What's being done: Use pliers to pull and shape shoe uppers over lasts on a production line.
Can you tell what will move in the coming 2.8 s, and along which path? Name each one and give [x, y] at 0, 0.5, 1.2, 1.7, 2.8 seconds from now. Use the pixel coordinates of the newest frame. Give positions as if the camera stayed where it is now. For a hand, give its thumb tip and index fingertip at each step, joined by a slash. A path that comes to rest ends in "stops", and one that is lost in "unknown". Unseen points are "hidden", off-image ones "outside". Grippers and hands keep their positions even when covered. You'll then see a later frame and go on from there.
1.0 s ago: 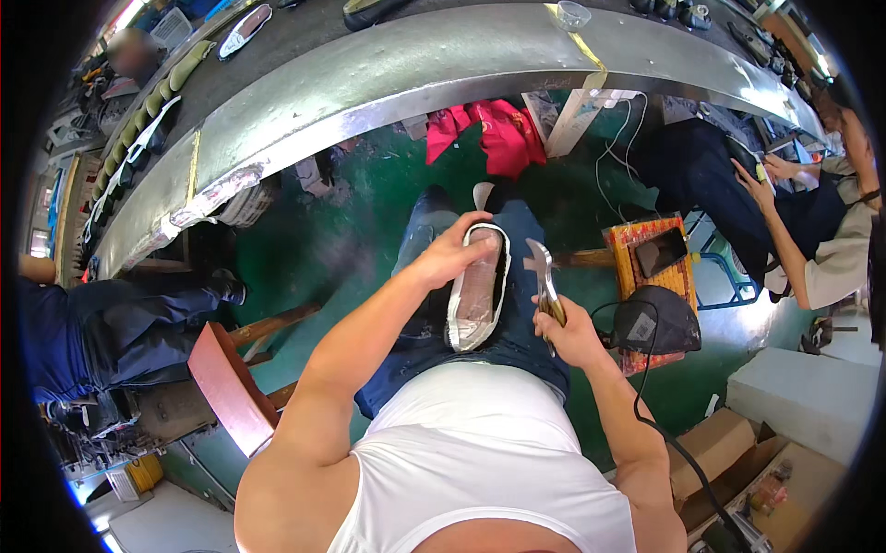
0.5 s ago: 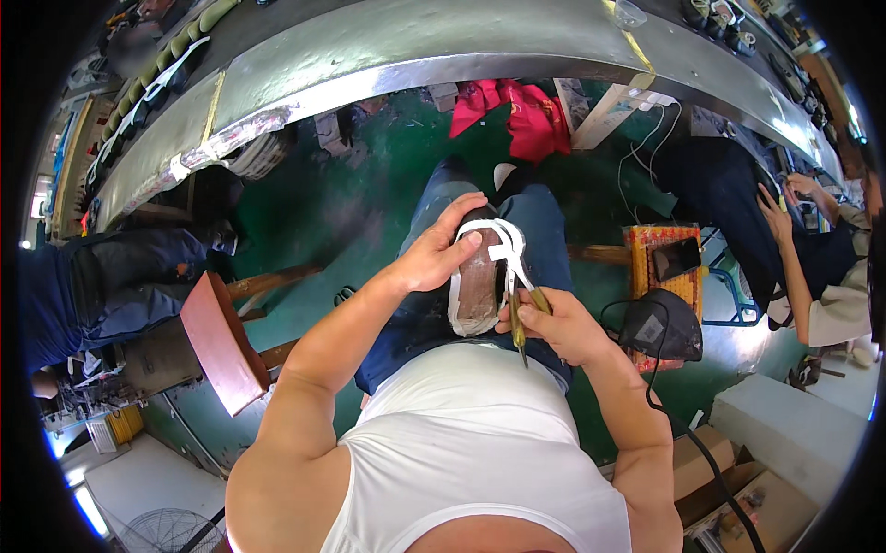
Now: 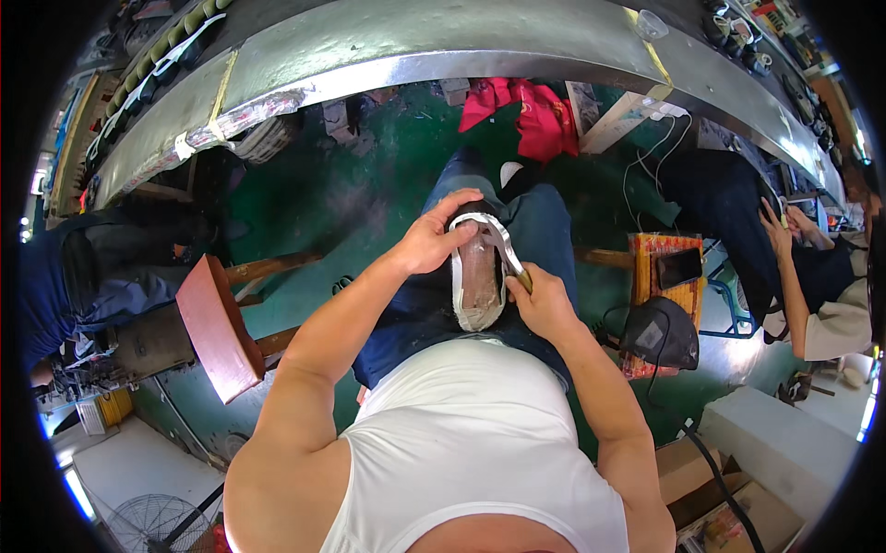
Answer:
shoe upper on a last, with white edging and brown insole: [478, 272] [481, 269] [501, 266] [524, 266] [520, 254]
metal lasting pliers with brass-colored handles: [511, 257] [537, 274] [541, 255] [547, 306] [544, 264]
left hand: [470, 224]/[479, 193] [476, 219]/[479, 197] [476, 277]/[491, 226] [501, 308]/[502, 247] [500, 253]/[499, 229]
right hand: [509, 281]/[514, 274] [537, 298]/[539, 306] [518, 282]/[529, 274] [559, 329]/[559, 296] [554, 288]/[559, 261]

